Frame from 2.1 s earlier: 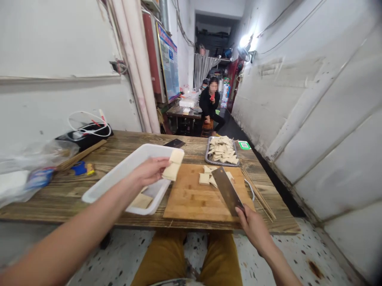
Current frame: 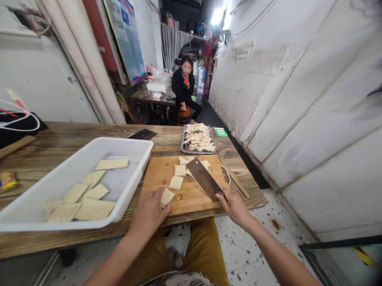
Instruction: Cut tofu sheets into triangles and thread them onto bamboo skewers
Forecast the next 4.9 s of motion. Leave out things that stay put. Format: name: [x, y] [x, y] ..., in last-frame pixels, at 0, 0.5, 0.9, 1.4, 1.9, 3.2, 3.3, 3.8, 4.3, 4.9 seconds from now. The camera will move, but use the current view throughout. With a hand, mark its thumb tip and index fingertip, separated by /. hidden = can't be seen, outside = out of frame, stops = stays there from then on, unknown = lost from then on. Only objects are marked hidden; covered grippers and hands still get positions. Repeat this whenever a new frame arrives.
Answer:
steel cleaver: [206, 180] [212, 179] [210, 179] [196, 184] [183, 187] [183, 190] [183, 190] [183, 190] [183, 191] [185, 184]
rectangular tofu sheet: [169, 195] [173, 192] stops
right hand: [219, 193]/[220, 199] [222, 195]/[220, 200] [220, 196]/[219, 199] [213, 197]/[218, 201] [203, 195]/[208, 198] [200, 198]/[205, 202] [200, 198]/[205, 203] [201, 199]/[206, 202] [201, 200]/[205, 203] [202, 196]/[206, 198]

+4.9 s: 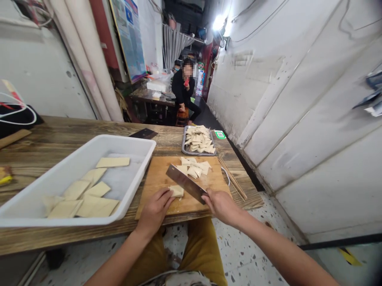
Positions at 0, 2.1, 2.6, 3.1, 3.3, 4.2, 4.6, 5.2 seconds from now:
steel cleaver: [188, 184] [215, 176] [216, 177] [215, 177] [213, 176] [214, 176] [213, 177] [181, 188]
rectangular tofu sheet: [176, 191] [190, 171] hidden hidden hidden hidden hidden hidden
rectangular tofu sheet: [113, 162] [113, 162] [120, 165] [126, 168] [129, 170] [129, 159] [123, 151] [164, 195]
left hand: [172, 198]/[174, 192] [184, 170]/[187, 170] unknown
right hand: [204, 196]/[208, 199] [219, 193]/[218, 193] [219, 193]/[218, 192] [219, 192]/[218, 195] [219, 192]/[217, 195] [219, 191]/[218, 194] [219, 191]/[217, 195] [199, 199]/[202, 203]

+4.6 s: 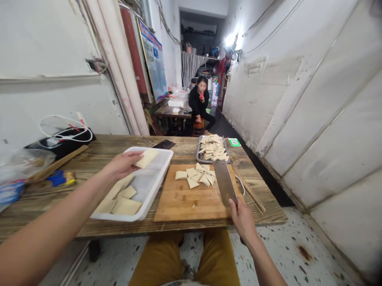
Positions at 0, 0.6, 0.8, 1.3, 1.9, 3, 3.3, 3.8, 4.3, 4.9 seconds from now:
steel cleaver: [226, 185] [193, 194] [187, 197] [187, 198] [212, 189] [208, 194] [202, 198] [200, 200] stops
rectangular tofu sheet: [146, 159] [178, 200] [178, 199] [178, 198] [177, 195] [192, 202] stops
left hand: [148, 158]/[148, 155] [176, 205]/[175, 197] [175, 215]/[175, 203] [175, 214]/[175, 203] [175, 201]/[167, 186] [187, 208]/[190, 197] [186, 210]/[190, 201] stops
right hand: [231, 200]/[230, 204] [210, 207]/[213, 211] [205, 207]/[210, 210] [202, 205]/[207, 209] [223, 203]/[224, 209] [223, 209]/[226, 215] [220, 212]/[224, 218] [217, 214]/[221, 220] stops

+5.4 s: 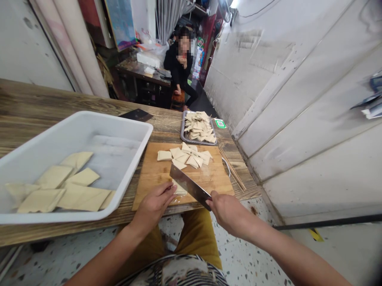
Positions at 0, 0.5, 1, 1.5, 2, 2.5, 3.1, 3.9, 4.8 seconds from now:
steel cleaver: [191, 188] [199, 184] [206, 182] [223, 168] [210, 165] [211, 173] [209, 177] [212, 174] [188, 183]
rectangular tofu sheet: [180, 188] [179, 188] [198, 181] [213, 169] [215, 169] hidden hidden hidden hidden
rectangular tofu sheet: [83, 178] [83, 178] [83, 178] [83, 178] [83, 178] [83, 178] [84, 177] [80, 136] [172, 188]
left hand: [173, 196]/[179, 187] [174, 195]/[179, 187] [193, 186]/[195, 181] [210, 171]/[212, 169] [183, 171]/[189, 165] [202, 160]/[203, 162] [90, 172]/[103, 164] [75, 136]/[82, 136] [160, 206]/[170, 194]

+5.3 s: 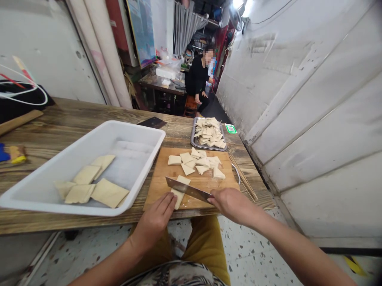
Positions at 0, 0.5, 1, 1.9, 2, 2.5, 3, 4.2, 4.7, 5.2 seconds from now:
steel cleaver: [189, 190] [185, 190] [217, 179] [212, 188] [209, 189] [201, 182] [183, 185] stops
rectangular tofu sheet: [180, 191] [179, 191] [184, 184] [189, 191] [188, 192] [185, 190] stops
left hand: [166, 212]/[178, 199] [165, 212]/[178, 198] [175, 187]/[184, 181] [191, 198]/[183, 184] [188, 202]/[185, 188] [179, 210]/[188, 200] stops
right hand: [210, 199]/[215, 203] [205, 200]/[210, 202] [229, 195]/[229, 202] [229, 204]/[231, 210] [227, 203]/[230, 208] [222, 194]/[227, 197] [207, 183]/[215, 186] [205, 181]/[209, 181] stops

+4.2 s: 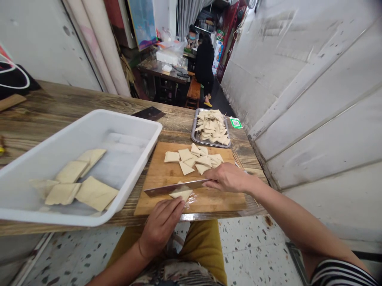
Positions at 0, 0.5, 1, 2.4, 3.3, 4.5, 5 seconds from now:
steel cleaver: [178, 188] [177, 188] [177, 187] [195, 156] [202, 162] [216, 193] [218, 188]
left hand: [177, 215]/[185, 205] [177, 215]/[185, 205] [177, 215]/[185, 205] [185, 195]/[187, 182] [177, 158]/[181, 151] [91, 154]/[96, 149] [87, 200]/[102, 188]
right hand: [205, 184]/[210, 184] [203, 184]/[210, 183] [203, 185]/[210, 183] [214, 169]/[219, 170] [223, 175]/[227, 176] [228, 208]/[229, 211] [227, 208]/[230, 208]

